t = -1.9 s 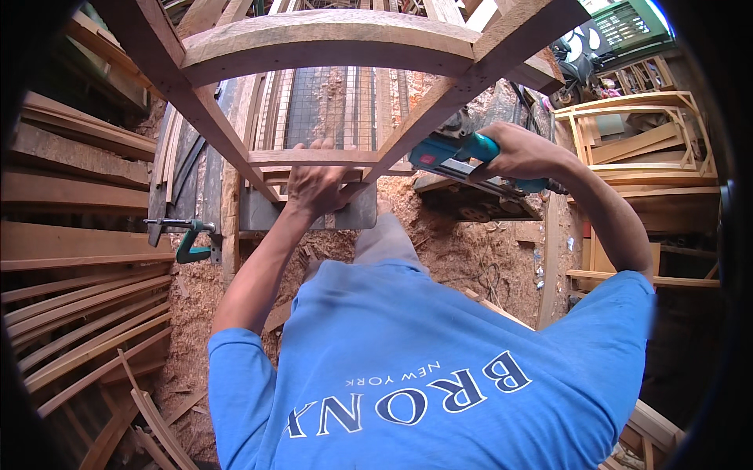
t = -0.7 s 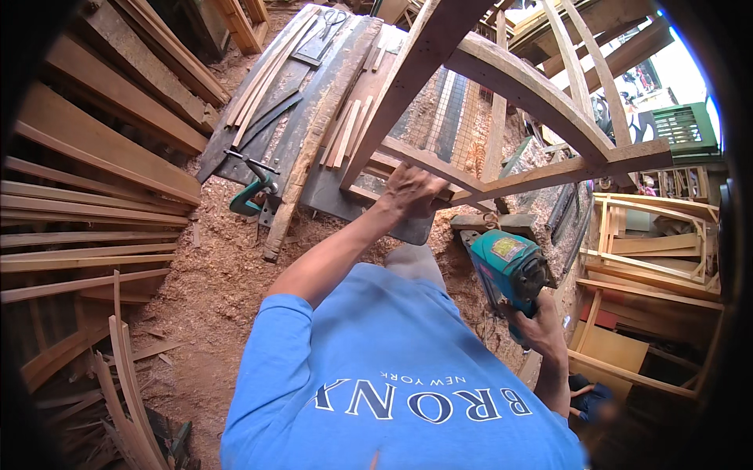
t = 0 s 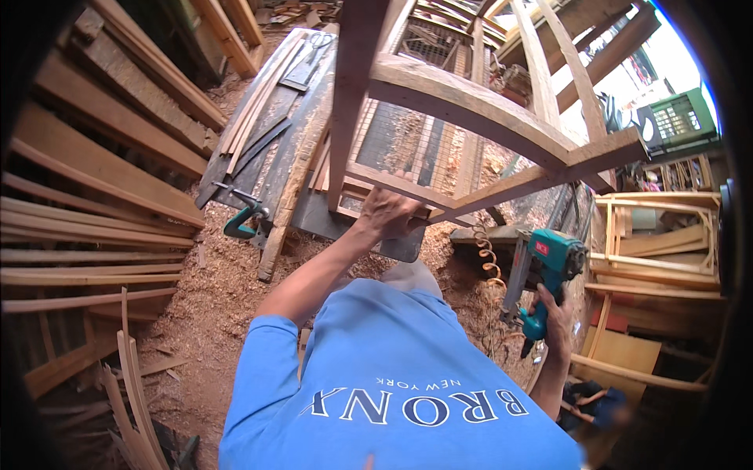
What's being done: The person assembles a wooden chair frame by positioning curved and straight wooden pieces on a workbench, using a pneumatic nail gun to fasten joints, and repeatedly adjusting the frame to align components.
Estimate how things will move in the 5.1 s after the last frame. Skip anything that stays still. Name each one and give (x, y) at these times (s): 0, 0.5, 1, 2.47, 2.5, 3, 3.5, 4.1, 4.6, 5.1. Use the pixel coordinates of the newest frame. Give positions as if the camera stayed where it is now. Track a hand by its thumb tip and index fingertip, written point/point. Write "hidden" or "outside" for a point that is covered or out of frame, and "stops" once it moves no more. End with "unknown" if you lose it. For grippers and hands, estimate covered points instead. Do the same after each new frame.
teal pneumatic nail gun: (545, 276) (437, 265) (343, 145) (541, 282) (548, 276) (534, 222) (519, 214) (545, 255) (457, 168) (498, 162)
wooden chair frame with wire mesh: (453, 112) (462, 90) (481, 71) (462, 111) (449, 109) (423, 97) (428, 100) (402, 113) (408, 112) (384, 146)
left hand: (419, 218)/(423, 199) (439, 212)/(438, 192) (435, 187)/(433, 179) (423, 220)/(422, 203) (421, 220)/(420, 201) (413, 219)/(415, 198) (405, 217)/(408, 195) (406, 222)/(406, 200) (398, 218)/(392, 193) (378, 213)/(387, 198)
right hand: (541, 288)/(542, 286) (429, 321)/(437, 301) (297, 167)/(324, 167) (545, 308)/(539, 288) (547, 300)/(541, 281) (533, 237)/(526, 227) (526, 230)/(520, 220) (528, 270)/(520, 247) (427, 185)/(415, 164) (443, 217)/(429, 213)

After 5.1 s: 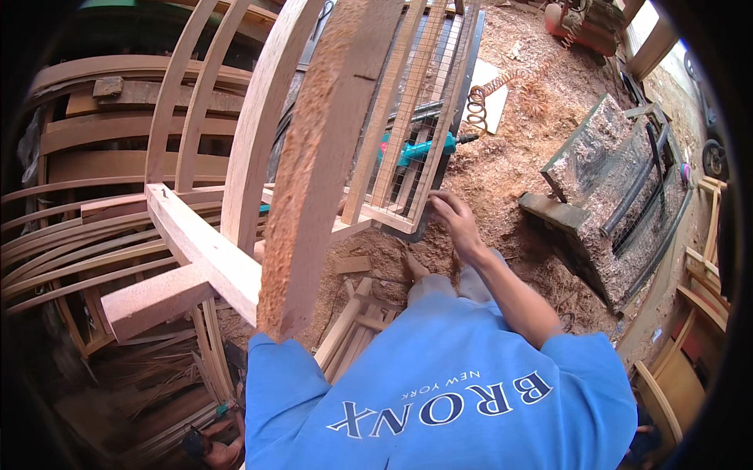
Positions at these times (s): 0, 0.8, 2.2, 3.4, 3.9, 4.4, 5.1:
teal pneumatic nail gun: (406, 153) (406, 153) (401, 148) (305, 325) (251, 297) (213, 256) (254, 266)
wooden chair frame with wire mesh: (312, 147) (329, 114) (480, 76) (471, 126) (429, 139) (411, 125) (379, 89)
left hand: (353, 199)/(361, 183) (369, 210)/(368, 191) (145, 409)/(136, 403) (307, 141)/(318, 143) (317, 138)/(330, 143) (322, 143)/(342, 146) (323, 136)/(335, 133)
right hand: (426, 203)/(424, 194) (396, 211)/(408, 185) (458, 156)/(456, 143) (342, 327)/(347, 330) (293, 304)/(296, 305) (265, 273)/(273, 278) (288, 263)/(295, 268)

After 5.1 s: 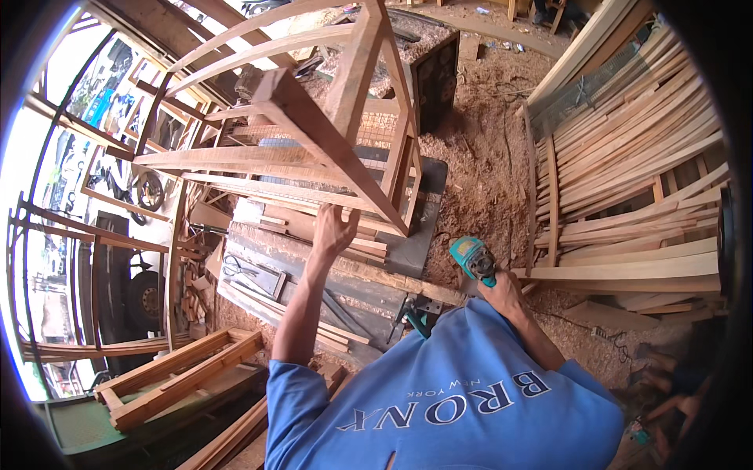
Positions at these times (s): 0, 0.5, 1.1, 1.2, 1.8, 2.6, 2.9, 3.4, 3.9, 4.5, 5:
teal pneumatic nail gun: (475, 262) (464, 264) (434, 280) (421, 291) (410, 281) (372, 274) (381, 264) (380, 272) (381, 266) (380, 261) (371, 255)
wooden chair frame with wire mesh: (312, 129) (319, 122) (333, 124) (333, 124) (333, 124) (330, 124) (323, 129) (335, 121) (337, 120) (332, 123) (327, 121)
left hand: (345, 210)/(345, 201) (373, 195)/(369, 177) (445, 320)/(435, 310) (467, 304)/(447, 297) (437, 263)/(441, 265) (401, 271)/(399, 272) (405, 267)/(407, 269) (406, 273)/(405, 273) (408, 268)/(405, 268) (404, 262)/(404, 265) (397, 260)/(397, 261)
right hand: (483, 281)/(489, 276) (477, 277)/(476, 258) (474, 287)/(445, 258) (467, 292)/(433, 270) (471, 270)/(454, 258) (403, 169)/(371, 170) (410, 174)/(385, 169) (408, 177)/(383, 171) (399, 173)/(378, 174) stops

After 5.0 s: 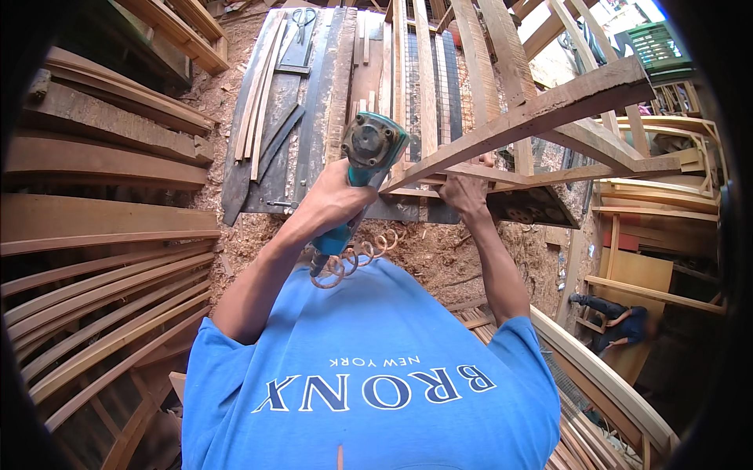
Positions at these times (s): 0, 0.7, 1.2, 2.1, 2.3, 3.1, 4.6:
teal pneumatic nail gun: (369, 162) (376, 159) (365, 158) (373, 147) (382, 148) (381, 162) (410, 258)
wooden chair frame with wire mesh: (512, 103) (517, 107) (513, 112) (515, 115) (513, 119) (521, 115) (486, 105)
left hand: (370, 193)/(367, 193) (377, 193)/(372, 189) (372, 187)/(368, 185) (379, 191)/(383, 179) (387, 185)/(382, 181) (388, 198)/(384, 193) (425, 318)/(423, 287)
right hand: (449, 175)/(445, 159) (448, 176)/(444, 159) (439, 182)/(444, 154) (436, 176)/(444, 153) (438, 178)/(442, 153) (439, 178)/(449, 165) (403, 320)/(420, 258)

